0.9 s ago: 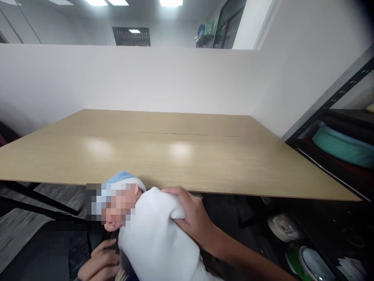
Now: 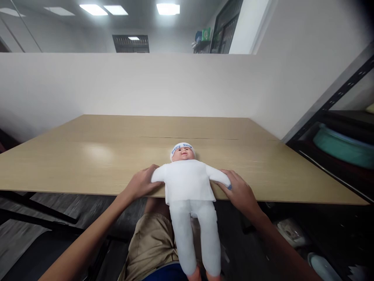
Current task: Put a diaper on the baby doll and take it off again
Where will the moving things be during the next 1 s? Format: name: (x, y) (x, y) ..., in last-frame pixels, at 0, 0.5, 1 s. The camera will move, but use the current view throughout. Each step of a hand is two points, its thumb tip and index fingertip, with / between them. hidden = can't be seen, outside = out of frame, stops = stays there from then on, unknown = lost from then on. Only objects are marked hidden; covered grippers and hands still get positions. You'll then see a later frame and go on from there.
baby doll in white clothes: (192, 199) (189, 187) (183, 161)
left hand: (162, 181)/(160, 170) (159, 175)/(154, 169) (161, 151)/(153, 150)
right hand: (218, 179)/(218, 173) (210, 172)/(213, 168) (199, 149)/(203, 148)

